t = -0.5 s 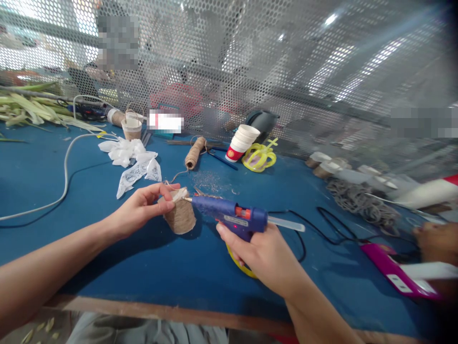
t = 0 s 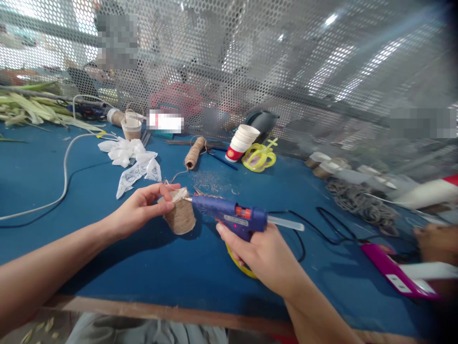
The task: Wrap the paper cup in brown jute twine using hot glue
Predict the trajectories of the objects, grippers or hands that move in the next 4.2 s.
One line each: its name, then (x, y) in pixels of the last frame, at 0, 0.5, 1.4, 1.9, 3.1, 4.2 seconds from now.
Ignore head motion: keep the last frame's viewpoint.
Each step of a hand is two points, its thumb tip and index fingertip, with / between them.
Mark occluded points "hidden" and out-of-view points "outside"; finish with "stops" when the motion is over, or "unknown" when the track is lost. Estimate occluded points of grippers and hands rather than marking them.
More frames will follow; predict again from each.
blue hot glue gun: (233, 214) (233, 211) (230, 214) (232, 213) (232, 213) (234, 179)
right hand: (218, 224)/(223, 237) (218, 223)/(224, 237) (216, 224)/(224, 243) (218, 223)/(228, 244) (217, 224)/(226, 240) (229, 181)/(233, 191)

